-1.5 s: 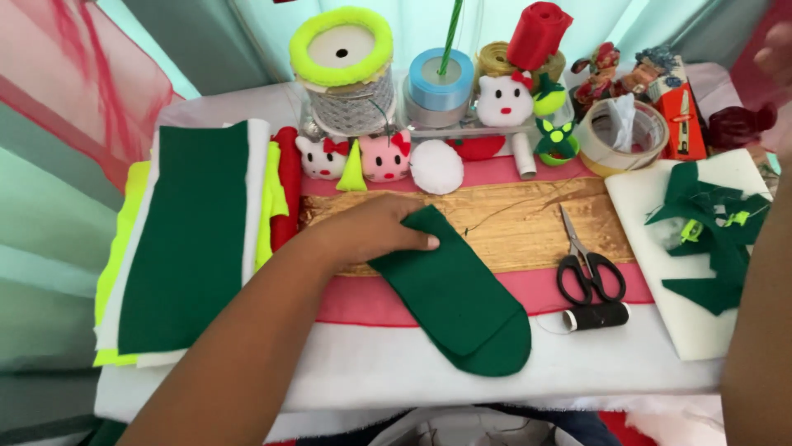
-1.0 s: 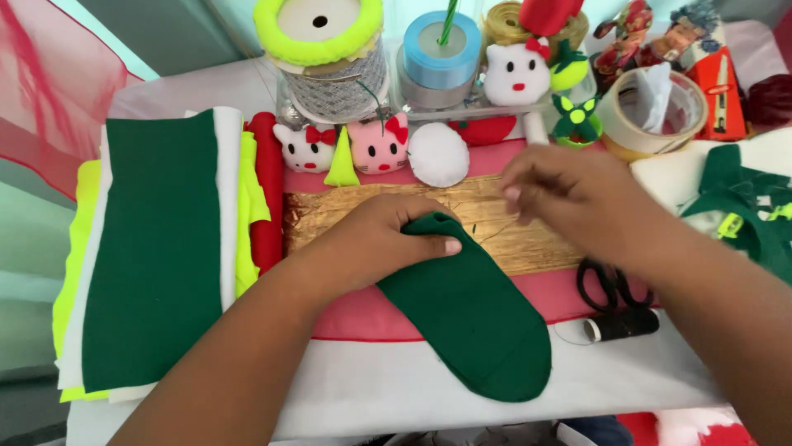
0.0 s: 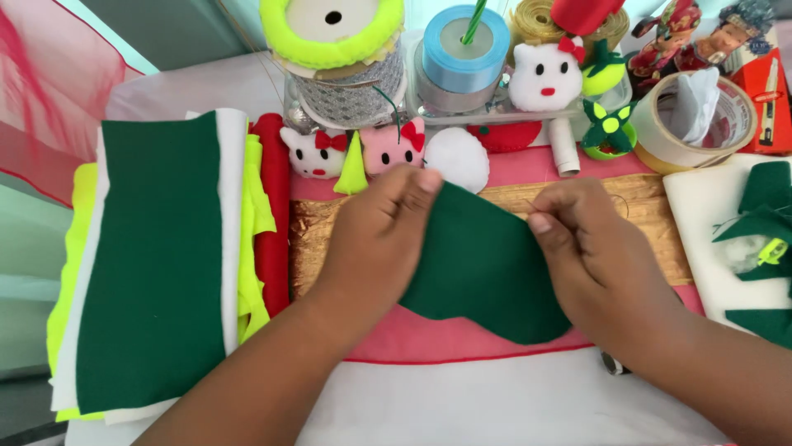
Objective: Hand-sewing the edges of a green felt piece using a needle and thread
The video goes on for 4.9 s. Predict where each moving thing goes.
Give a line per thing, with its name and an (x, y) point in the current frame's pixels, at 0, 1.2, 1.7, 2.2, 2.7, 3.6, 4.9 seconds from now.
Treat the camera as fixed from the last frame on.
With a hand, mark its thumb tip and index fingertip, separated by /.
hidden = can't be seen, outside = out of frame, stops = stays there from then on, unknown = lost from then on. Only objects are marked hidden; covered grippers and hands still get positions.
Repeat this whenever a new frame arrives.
folded green felt piece: (483, 266) (511, 263) (492, 265) (490, 268) (491, 268) (514, 281) (507, 309)
sewing needle with dark thread: (532, 207) (550, 249) (531, 258) (530, 259) (529, 258) (528, 259) (521, 262)
left hand: (434, 176)/(416, 224) (491, 252)/(492, 239) (510, 268)/(508, 257) (506, 270)/(508, 256) (509, 271)/(508, 258) (503, 274)/(507, 258) (497, 268)/(509, 272)
right hand: (542, 221)/(540, 220) (590, 240)/(575, 234) (580, 233)/(544, 241) (570, 233)/(542, 241) (574, 229)/(541, 241) (565, 233)/(541, 248) (570, 238)/(527, 253)

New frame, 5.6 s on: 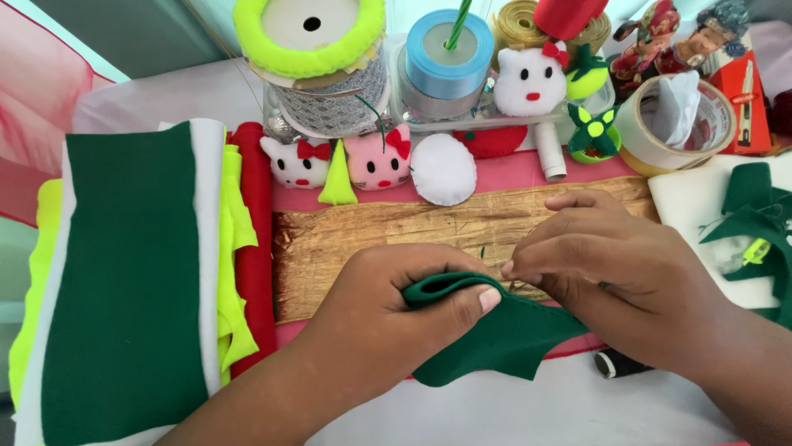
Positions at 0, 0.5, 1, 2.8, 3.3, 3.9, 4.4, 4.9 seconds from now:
folded green felt piece: (501, 332) (501, 335) (500, 337) (493, 374) (489, 349) (523, 318) (468, 273) (498, 297)
sewing needle with dark thread: (511, 282) (511, 287) (510, 289) hidden hidden hidden (640, 361) hidden
left hand: (489, 291)/(502, 286) (489, 293)/(503, 290) (491, 297)/(497, 297) (494, 304)/(500, 308) (467, 269)/(470, 276) (476, 270)/(481, 255) (493, 283)/(522, 275) (471, 251)/(477, 255)

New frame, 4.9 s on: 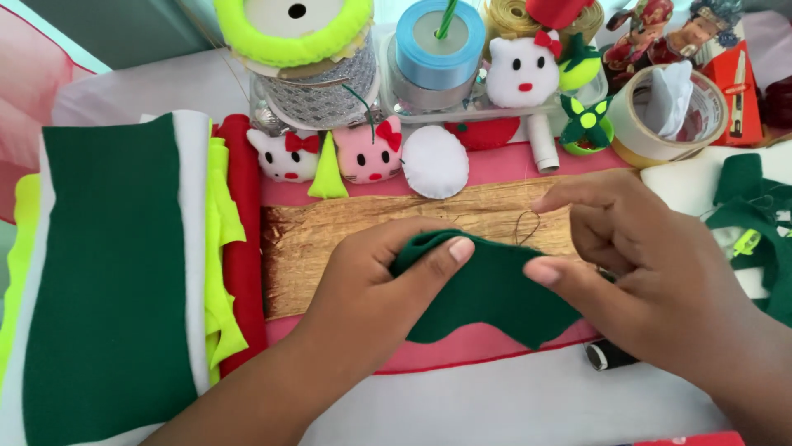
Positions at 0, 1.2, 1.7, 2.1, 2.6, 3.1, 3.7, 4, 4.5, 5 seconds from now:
folded green felt piece: (489, 291) (480, 298) (481, 291) (474, 291) (470, 262) (483, 272) (492, 310) (473, 300) (496, 256) (476, 303)
sewing needle with dark thread: hidden (510, 249) (498, 260) (487, 260) (468, 301) (490, 307) hidden hidden hidden hidden
left hand: (462, 244)/(468, 249) (466, 246)/(471, 243) (466, 252)/(466, 245) (456, 234)/(458, 223) (467, 248)/(463, 248) (470, 266)/(470, 266) (470, 253)/(472, 261) (462, 267)/(465, 263) (466, 256)/(467, 245) (460, 273)/(467, 256)
right hand: (549, 258)/(540, 218) (539, 268)/(500, 242) (526, 274)/(500, 258) (511, 270)/(486, 257) (491, 308)/(472, 306) (518, 318)/(505, 303) (532, 265)/(503, 273) (503, 279)/(483, 281) (511, 288)/(499, 282) (532, 324)/(501, 304)

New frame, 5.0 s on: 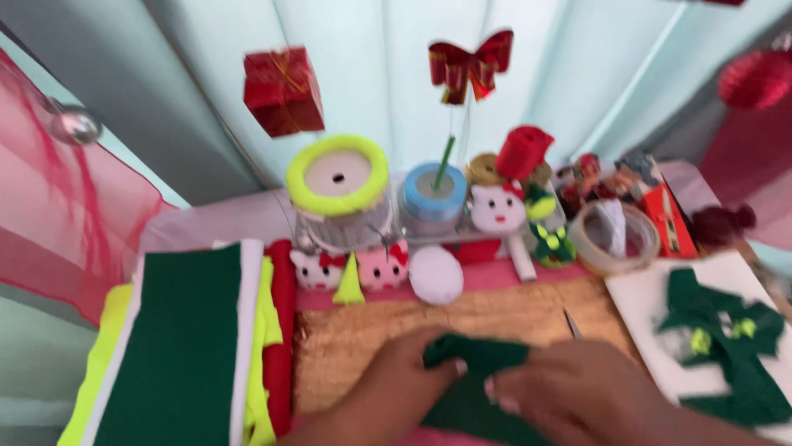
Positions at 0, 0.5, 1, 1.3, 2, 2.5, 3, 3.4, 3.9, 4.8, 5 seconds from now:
folded green felt piece: (476, 390) (486, 388) (505, 377) (480, 376) (476, 378) (481, 378) (481, 378) (477, 366) (480, 365) (481, 366) (494, 370)
sewing needle with dark thread: hidden (495, 323) (538, 332) (498, 342) (490, 361) (491, 363) (491, 360) (491, 354) (495, 365) (489, 361) (495, 372)
left hand: (461, 363)/(466, 348) (467, 340)/(473, 332) (473, 347)/(475, 344) (473, 344)/(476, 341) (473, 352)/(476, 354) (477, 356)/(481, 366) (475, 355)/(478, 356) (476, 357)/(480, 352) (475, 363)/(480, 359) (466, 349)/(465, 339) (474, 356)/(474, 346)
right hand: (517, 403)/(492, 387) (505, 335)/(487, 338) (553, 324)/(532, 324) (503, 356)/(487, 366) (495, 379)/(486, 390) (496, 380)/(484, 388) (494, 375)/(486, 387) (496, 377)/(494, 389) (503, 379)/(495, 394) (512, 412)/(518, 357) (513, 424)/(527, 322)

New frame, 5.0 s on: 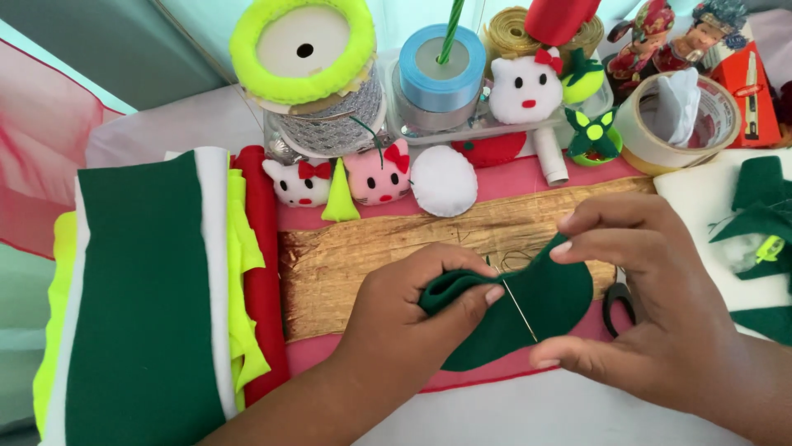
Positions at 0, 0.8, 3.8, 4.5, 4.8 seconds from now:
folded green felt piece: (517, 307) (530, 341) (535, 303) (515, 337) (526, 337)
sewing needle with dark thread: (519, 308) (544, 302) hidden (558, 274) (556, 235)
left hand: (491, 290)/(491, 278) (520, 326)/(525, 311) (498, 287)/(504, 283) (510, 291)/(522, 293) (479, 261)/(495, 275)
right hand: (538, 367)/(566, 246) (554, 278)/(531, 287) (656, 158)/(661, 170) (569, 266)/(574, 281) (570, 250)/(576, 243)

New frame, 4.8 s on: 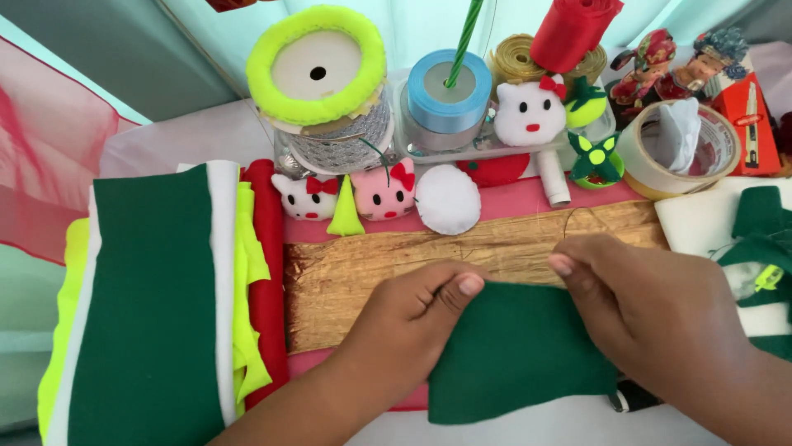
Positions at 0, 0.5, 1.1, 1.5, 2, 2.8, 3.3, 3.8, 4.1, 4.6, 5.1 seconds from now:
folded green felt piece: (520, 353) (553, 295) (550, 360) (546, 360) (576, 383) (562, 377) stops
sewing needle with dark thread: (551, 254) (546, 263) (540, 275) (524, 291) (550, 285) (528, 314) stops
left hand: (474, 278)/(491, 291) (477, 296)/(488, 277) (505, 339)/(524, 288) (503, 313)/(503, 304) (517, 338)/(520, 327) (509, 329)/(517, 320) (508, 325)/(518, 318) stops
right hand: (564, 269)/(570, 261) (605, 213)/(603, 198) (561, 273)/(547, 268) (550, 284)/(525, 282) (583, 297)/(544, 279) (558, 301)/(529, 303) (549, 300)/(523, 310) (540, 298)/(522, 314) (537, 304)/(522, 320) stops

